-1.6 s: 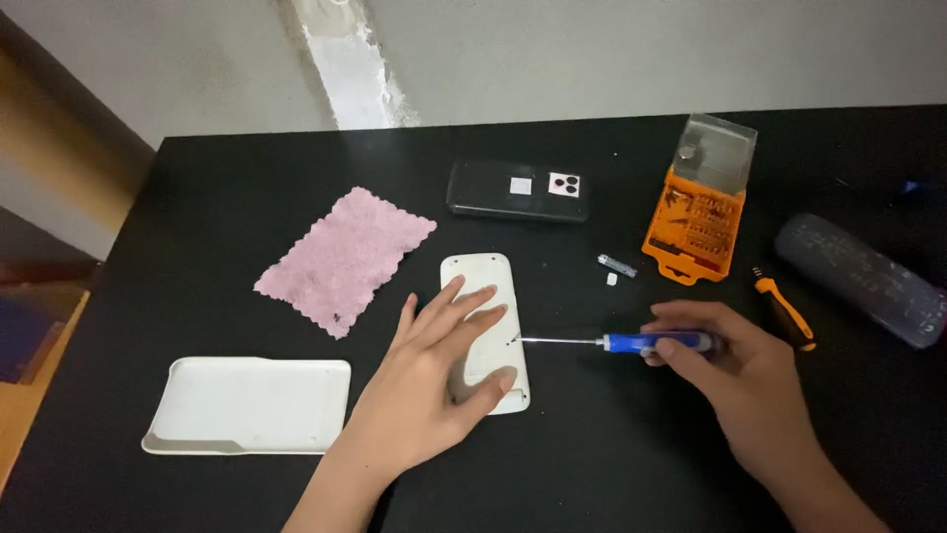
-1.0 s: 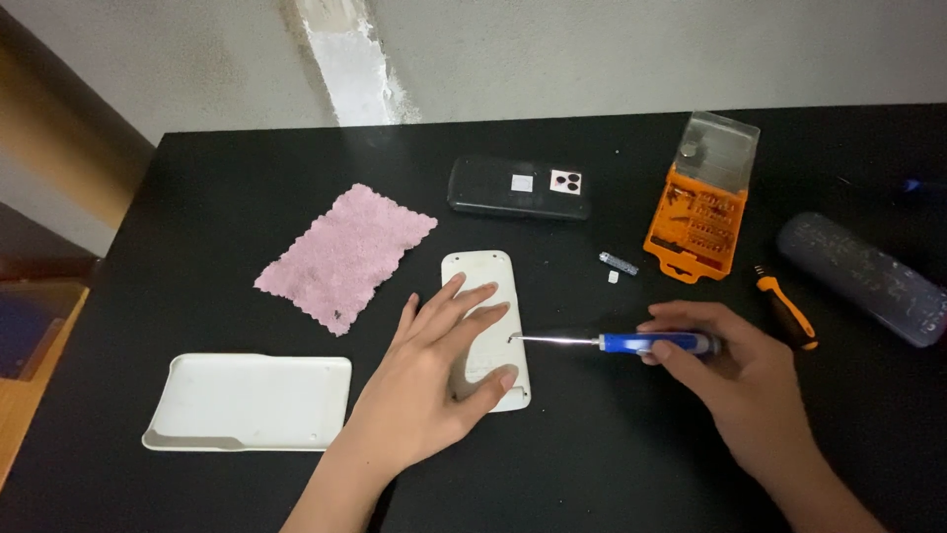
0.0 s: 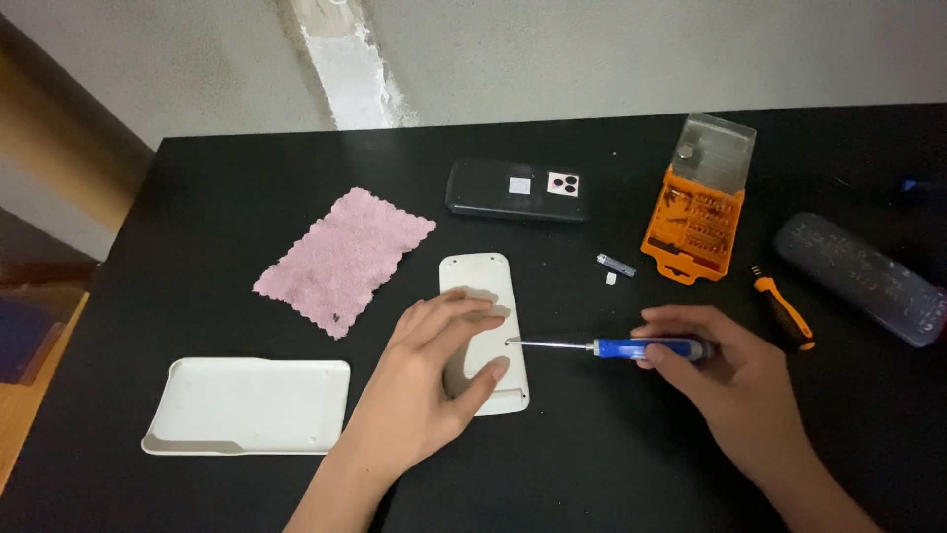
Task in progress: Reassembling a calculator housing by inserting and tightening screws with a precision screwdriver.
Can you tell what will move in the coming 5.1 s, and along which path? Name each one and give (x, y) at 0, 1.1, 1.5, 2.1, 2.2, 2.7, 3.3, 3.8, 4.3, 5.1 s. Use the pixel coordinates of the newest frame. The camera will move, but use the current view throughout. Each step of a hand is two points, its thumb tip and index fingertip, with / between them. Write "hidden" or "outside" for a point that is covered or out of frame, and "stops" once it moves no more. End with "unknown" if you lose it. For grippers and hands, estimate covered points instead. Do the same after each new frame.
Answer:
white calculator: (484, 333) (485, 335) (485, 334) (486, 334) (487, 334) (487, 333) (523, 352) (532, 365) stops
blue and gray screwdriver: (614, 348) (623, 336) (633, 326) (628, 324) (627, 328) (635, 317) (636, 352) (621, 365) (620, 365) (615, 372)
tiny black screw: (507, 342) hidden hidden hidden hidden (508, 343) (502, 381) (510, 389) stops
left hand: (504, 366)/(505, 325) (496, 357)/(511, 348) (500, 361)/(505, 359) (507, 359)/(511, 346) (509, 360)/(509, 349) (531, 387)/(510, 315) (504, 401)/(505, 314) (517, 416)/(511, 329) stops
right hand: (656, 356)/(646, 316) (671, 342)/(657, 309) (687, 329)/(677, 301) (682, 323)/(663, 301) (682, 324)/(668, 300) (692, 326)/(683, 295) (688, 347)/(679, 324) (667, 361)/(658, 338) (665, 358)/(659, 336) (648, 372)/(643, 344)

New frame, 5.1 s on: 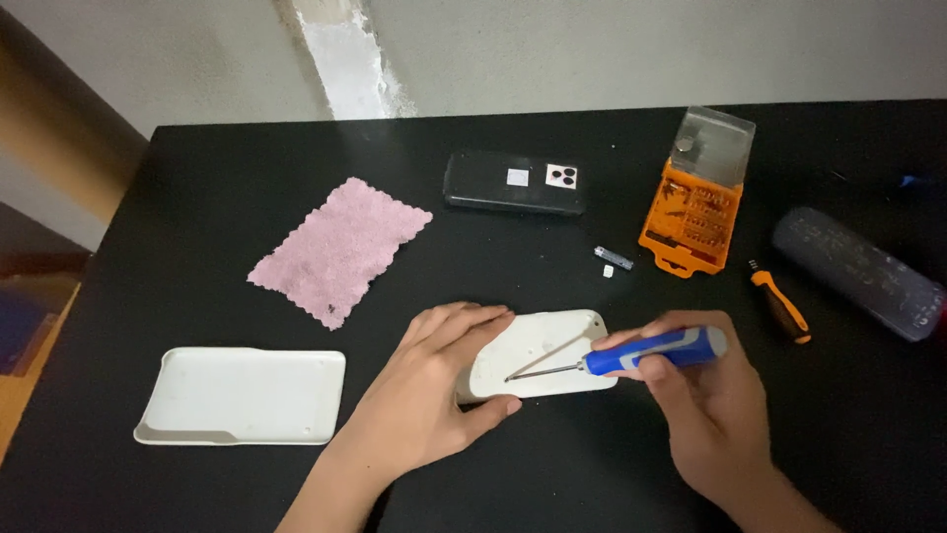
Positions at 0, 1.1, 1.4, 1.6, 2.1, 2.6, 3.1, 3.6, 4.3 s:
blue and gray screwdriver: (614, 360) (542, 331) (539, 338) (531, 339) stops
left hand: (517, 405)/(509, 318) (523, 381)/(526, 372) (521, 373)/(528, 378) (518, 371)/(528, 381) (522, 377)/(502, 385) (514, 372)/(515, 382) (511, 371)/(519, 377) stops
right hand: (647, 360)/(642, 332) (530, 357)/(513, 320) (552, 340)/(505, 298) (566, 327)/(504, 271) (578, 326)/(512, 295) (560, 341)/(519, 278) (568, 329)/(500, 302) (553, 354)/(509, 286) (545, 330)/(529, 302)

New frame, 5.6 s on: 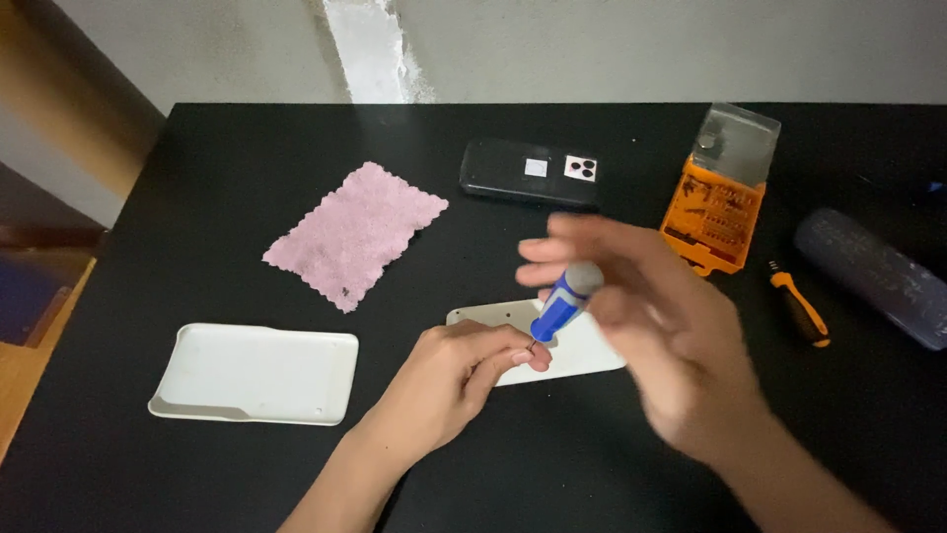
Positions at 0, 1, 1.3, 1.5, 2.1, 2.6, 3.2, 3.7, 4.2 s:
right hand: (599, 301)/(560, 229) (605, 311)/(546, 252) (543, 329)/(589, 295) (615, 320)/(544, 283) (592, 308)/(529, 276) (576, 311)/(533, 290) (536, 331)/(561, 292) (546, 311)/(558, 281) (562, 309)/(560, 277)

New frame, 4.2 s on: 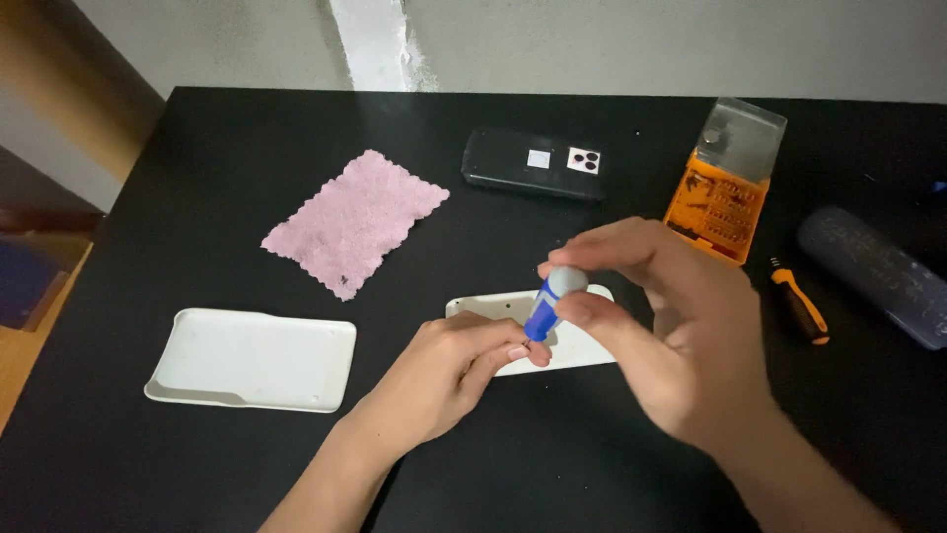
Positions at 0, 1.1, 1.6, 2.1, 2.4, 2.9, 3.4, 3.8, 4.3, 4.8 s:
blue and gray screwdriver: (545, 312) (567, 308) (538, 322) (541, 316) (550, 312) (559, 315) (537, 315) (544, 310) (552, 310) (555, 302)
left hand: (524, 348)/(541, 362) (526, 347)/(545, 358) (525, 343)/(547, 354) (524, 346)/(546, 356) (520, 345)/(521, 364) (522, 342)/(530, 360) (521, 332)/(538, 341) (518, 333)/(538, 338) (527, 350)/(537, 344) (533, 344)/(543, 347)
right hand: (564, 299)/(563, 267) (540, 303)/(600, 269) (562, 309)/(529, 300) (559, 299)/(541, 285) (535, 322)/(556, 288) (525, 330)/(570, 285) (562, 304)/(528, 283) (547, 304)/(536, 279) (536, 311)/(560, 276) (510, 340)/(543, 281)

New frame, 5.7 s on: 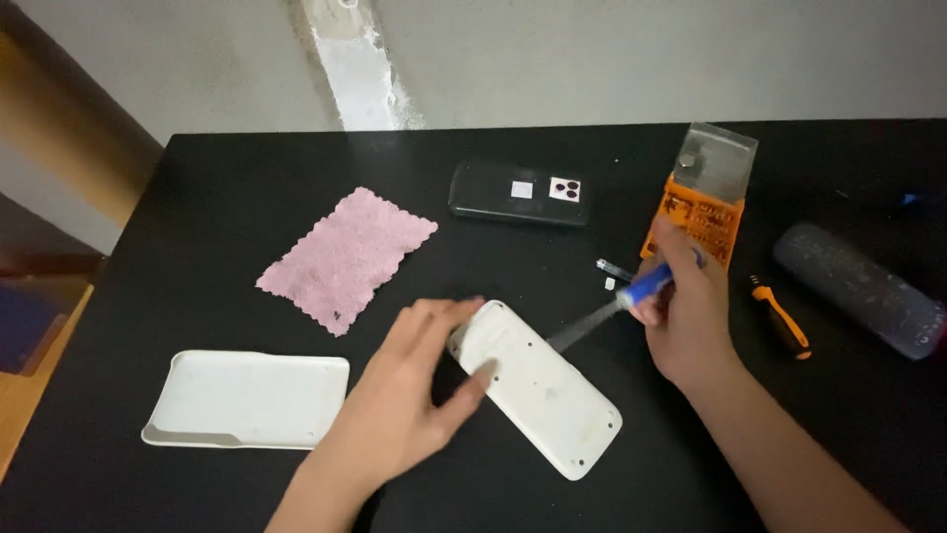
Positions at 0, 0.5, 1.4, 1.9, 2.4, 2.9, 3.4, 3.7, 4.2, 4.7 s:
white calculator: (536, 389) (542, 388) (530, 402) (530, 400) (532, 399) (529, 375) (491, 350) (476, 355) (453, 334) (455, 333)
blue and gray screwdriver: (633, 293) (539, 261) (421, 305) (422, 304) (436, 290) (629, 307) (638, 318) (636, 324) (638, 335) (636, 336)
tiny black screw: hidden hidden (329, 315) (331, 315) (354, 297) (523, 285) (536, 290) (536, 300) (534, 322) (534, 322)
left hand: (491, 372)/(483, 304) (493, 368)/(495, 327) (512, 399)/(498, 338) (512, 399)/(498, 337) (515, 407)/(493, 319) (512, 368)/(464, 301) (500, 393)/(481, 287) (507, 388)/(490, 305) (476, 364)/(474, 302) (476, 362)/(474, 302)
right hand: (659, 229)/(659, 260) (550, 290)/(539, 261) (427, 314)/(420, 293) (430, 314)/(425, 292) (445, 301)/(438, 280) (649, 330)/(643, 300) (656, 342)/(649, 311) (661, 347)/(652, 316) (663, 354)/(651, 330) (662, 358)/(652, 328)

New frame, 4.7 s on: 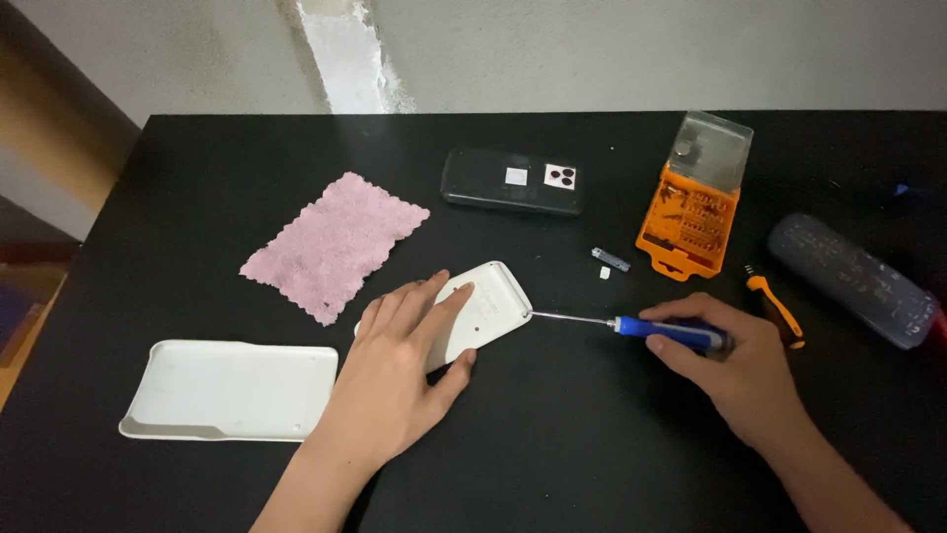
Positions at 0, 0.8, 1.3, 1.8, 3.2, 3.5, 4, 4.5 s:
blue and gray screwdriver: (630, 326) (630, 325) (631, 326) (629, 326) (625, 329) (596, 263) (612, 247) (619, 243)
left hand: (468, 353)/(466, 291) (468, 353)/(467, 289) (470, 354)/(466, 289) (468, 355)/(467, 290) (523, 327)/(509, 273) stops
right hand: (657, 348)/(647, 318) (656, 351)/(648, 314) (656, 352)/(647, 316) (659, 351)/(647, 317) (642, 363)/(620, 302) (565, 275)/(592, 257) (617, 223)/(612, 223) (631, 221)/(622, 219)

